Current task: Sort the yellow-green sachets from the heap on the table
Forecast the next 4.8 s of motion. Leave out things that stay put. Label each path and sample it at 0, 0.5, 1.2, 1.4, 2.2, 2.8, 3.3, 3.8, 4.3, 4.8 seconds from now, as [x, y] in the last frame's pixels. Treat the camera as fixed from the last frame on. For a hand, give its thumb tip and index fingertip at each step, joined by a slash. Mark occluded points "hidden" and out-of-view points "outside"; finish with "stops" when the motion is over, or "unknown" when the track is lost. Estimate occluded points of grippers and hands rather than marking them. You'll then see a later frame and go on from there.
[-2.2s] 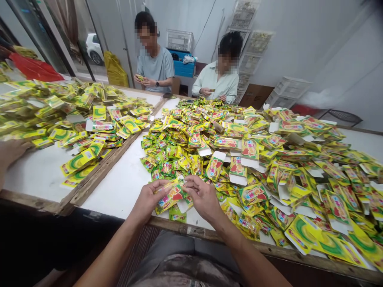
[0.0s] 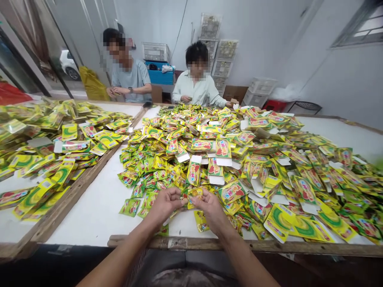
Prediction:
yellow-green carton: [194, 171] [196, 166] [195, 188] [186, 198] [175, 208] [163, 214] [100, 214] [7, 215] hidden hidden
bunch of yellow-green sachets: [193, 197] [215, 200] [224, 180] [206, 188] hidden hidden hidden hidden hidden hidden
bunch of yellow-green sachets: hidden hidden hidden hidden hidden hidden [180, 172] [182, 180] [174, 185] [182, 179]
left hand: [191, 200]/[180, 200] [204, 174]/[192, 167] [193, 186]/[191, 188] [187, 193]/[185, 194] [178, 198]/[182, 196] [167, 202]/[171, 202] unknown
right hand: [191, 196]/[190, 190] [211, 196]/[212, 198] [220, 182]/[222, 185] [204, 186]/[207, 187] [190, 194]/[190, 195] [168, 210]/[171, 207] [179, 178]/[180, 172] [178, 180]/[180, 179] [178, 180]/[178, 177] [184, 175]/[182, 173]

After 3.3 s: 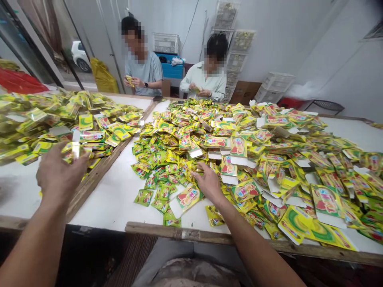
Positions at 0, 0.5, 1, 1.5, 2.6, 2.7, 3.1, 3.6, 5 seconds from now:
yellow-green carton: [121, 202] [41, 195] hidden hidden hidden hidden hidden hidden hidden
yellow-green carton: hidden hidden hidden hidden [198, 147] [196, 154] [188, 188] [188, 190] [80, 145]
bunch of yellow-green sachets: [194, 167] [196, 176] [189, 180] [198, 175] [207, 170] [209, 167] [201, 175] [196, 177] hidden
right hand: [193, 174]/[194, 167] [193, 176]/[194, 174] [193, 176]/[193, 172] [200, 171]/[197, 169] [205, 170]/[203, 167] [208, 167]/[207, 164] [201, 173]/[198, 170] [195, 177]/[191, 173] [196, 168]/[196, 163]

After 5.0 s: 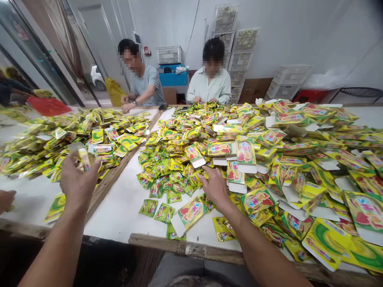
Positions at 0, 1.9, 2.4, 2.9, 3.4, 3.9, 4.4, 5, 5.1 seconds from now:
yellow-green carton: [84, 159] [33, 195] hidden hidden hidden hidden hidden hidden hidden
yellow-green carton: [194, 155] [194, 155] [194, 155] [193, 155] [193, 163] [188, 191] [188, 196] [190, 187] [192, 186]
bunch of yellow-green sachets: hidden [193, 185] [192, 181] [206, 174] [220, 167] [202, 178] [195, 180] hidden hidden
left hand: [105, 156]/[83, 153] [189, 182]/[191, 188] [193, 182]/[192, 182] [188, 160]/[199, 149] [198, 168]/[194, 165] [197, 190]/[197, 187] [197, 190]/[198, 184] [194, 187]/[197, 186] [198, 194]/[198, 190]
right hand: [199, 176]/[200, 170] [196, 181]/[201, 183] [196, 179]/[195, 180] unknown

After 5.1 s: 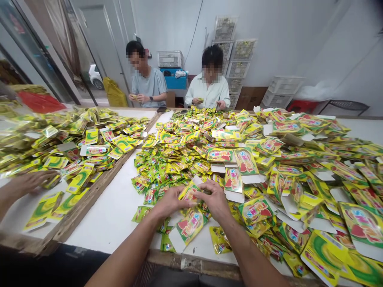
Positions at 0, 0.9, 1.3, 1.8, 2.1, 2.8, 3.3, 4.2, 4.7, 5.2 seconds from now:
yellow-green carton: [189, 192] [93, 197] [44, 199] [44, 199] [44, 199] hidden hidden hidden hidden hidden
yellow-green carton: [221, 155] [221, 155] [221, 155] [221, 155] [221, 155] [223, 153] [191, 176] [186, 186] [184, 182] [181, 185]
bunch of yellow-green sachets: hidden hidden [192, 170] [190, 175] [191, 175] [237, 159] [213, 165] [202, 172] [196, 170] hidden
right hand: [192, 191]/[194, 190] [185, 168]/[179, 165] [192, 170]/[195, 170] [193, 174]/[196, 175] [192, 174]/[196, 180] [237, 158]/[237, 160] [214, 164]/[214, 165] [200, 173]/[201, 172] [196, 172]/[197, 173] [193, 177]/[196, 179]

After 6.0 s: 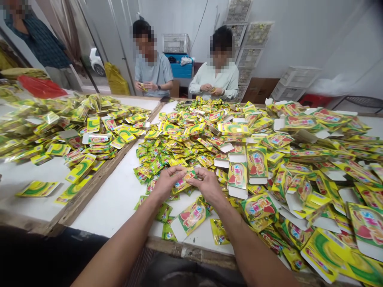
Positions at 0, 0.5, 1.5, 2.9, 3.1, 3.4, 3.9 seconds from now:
yellow-green carton: [184, 180] [88, 154] [49, 188] hidden hidden hidden hidden
bunch of yellow-green sachets: hidden [189, 188] [195, 172] [190, 179] [188, 180] [190, 176] [199, 174]
left hand: [187, 173]/[187, 172] [103, 159]/[91, 156] [182, 167]/[179, 164] [191, 178]/[183, 178] [189, 173]/[185, 180] [193, 190]/[192, 180] [199, 179]/[190, 169]
right hand: [186, 178]/[187, 178] [188, 190]/[184, 186] [196, 176]/[198, 170] [191, 181]/[195, 170] [189, 185]/[190, 175] [192, 178]/[195, 169] [195, 176]/[197, 171]

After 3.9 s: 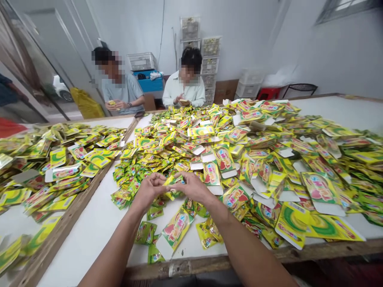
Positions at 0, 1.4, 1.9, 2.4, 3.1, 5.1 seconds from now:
yellow-green carton: [211, 175] [170, 188] [165, 200] [166, 196] [164, 197] [171, 186]
bunch of yellow-green sachets: [174, 183] [183, 171] [177, 177] [177, 176] hidden hidden
left hand: [172, 187]/[164, 180] [176, 194]/[170, 183] [169, 190]/[167, 187] [169, 189]/[167, 184] [167, 185]/[167, 182] [177, 191]/[171, 191]
right hand: [169, 185]/[172, 180] [184, 175]/[183, 170] [176, 179]/[178, 175] [179, 173]/[182, 166] [173, 181]/[171, 179] unknown

